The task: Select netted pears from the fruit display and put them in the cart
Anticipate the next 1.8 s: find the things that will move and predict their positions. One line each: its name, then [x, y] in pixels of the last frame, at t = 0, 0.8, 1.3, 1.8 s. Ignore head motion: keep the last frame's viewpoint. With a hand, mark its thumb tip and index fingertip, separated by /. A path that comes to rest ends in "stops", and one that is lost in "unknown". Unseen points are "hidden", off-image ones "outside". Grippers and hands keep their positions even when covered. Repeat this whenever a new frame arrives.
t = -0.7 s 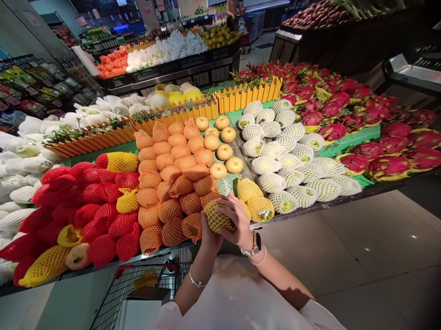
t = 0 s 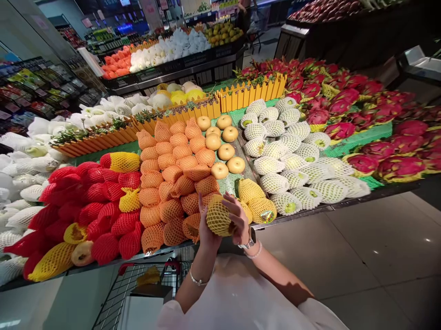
pear in yellow foam net: [220, 215] [223, 206] [215, 214] [223, 206]
left hand: [207, 205]/[203, 194] [217, 205]/[212, 197] [200, 204]/[211, 202] [211, 206]/[215, 197]
right hand: [232, 241]/[223, 218] [233, 196]/[225, 194] [214, 218]/[204, 207] [232, 199]/[226, 187]

